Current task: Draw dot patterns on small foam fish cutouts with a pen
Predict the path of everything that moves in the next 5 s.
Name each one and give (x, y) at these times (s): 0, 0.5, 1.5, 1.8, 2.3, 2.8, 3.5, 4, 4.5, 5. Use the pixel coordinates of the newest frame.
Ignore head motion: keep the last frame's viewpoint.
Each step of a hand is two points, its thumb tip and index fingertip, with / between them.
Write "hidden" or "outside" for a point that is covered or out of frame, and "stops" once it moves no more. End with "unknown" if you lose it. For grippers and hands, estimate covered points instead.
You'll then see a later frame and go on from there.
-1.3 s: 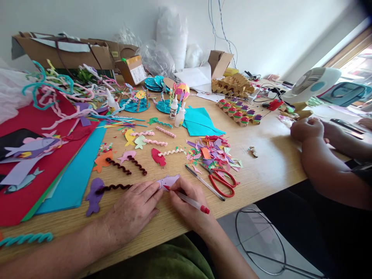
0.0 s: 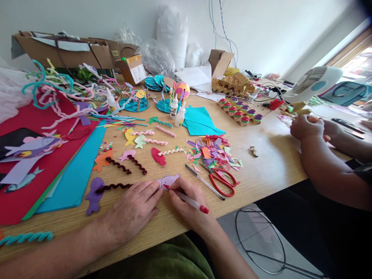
red pen with translucent barrel: (187, 199) (194, 203) stops

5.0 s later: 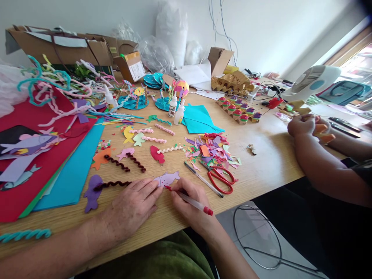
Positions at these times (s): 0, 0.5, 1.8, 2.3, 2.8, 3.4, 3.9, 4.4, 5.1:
red pen with translucent barrel: (189, 200) (189, 200) (192, 186) (188, 186) (188, 188) stops
left hand: (154, 197)/(164, 189) (153, 197)/(163, 189) (152, 197)/(163, 188) (149, 191)/(162, 184) (154, 186)/(164, 185) stops
right hand: (176, 192)/(174, 197) (176, 192)/(173, 196) (177, 181)/(177, 182) (175, 181)/(174, 183) (173, 182)/(173, 185) stops

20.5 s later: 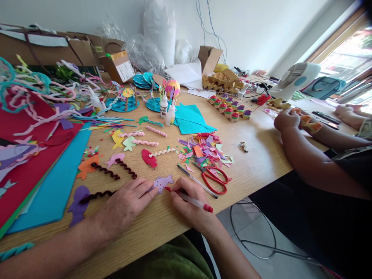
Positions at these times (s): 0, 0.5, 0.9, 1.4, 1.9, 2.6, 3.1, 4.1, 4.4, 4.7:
red pen with translucent barrel: (189, 199) (188, 200) (188, 200) (188, 200) (188, 200) (194, 208) (193, 192) (194, 185) stops
left hand: (143, 193)/(159, 190) (144, 193)/(159, 189) (144, 193)/(159, 189) (145, 193)/(159, 189) (145, 193)/(159, 189) (141, 191)/(156, 192) (142, 196)/(157, 199) (146, 195)/(156, 195) (147, 192)/(154, 191) (143, 190)/(154, 189)
right hand: (176, 193)/(173, 198) (175, 193)/(173, 198) (176, 193)/(173, 197) (175, 193)/(173, 197) (176, 192)/(175, 197) (188, 187)/(177, 184) (189, 187)/(183, 184) (196, 174)/(197, 180) (196, 180)/(196, 185) (189, 180)/(186, 177)

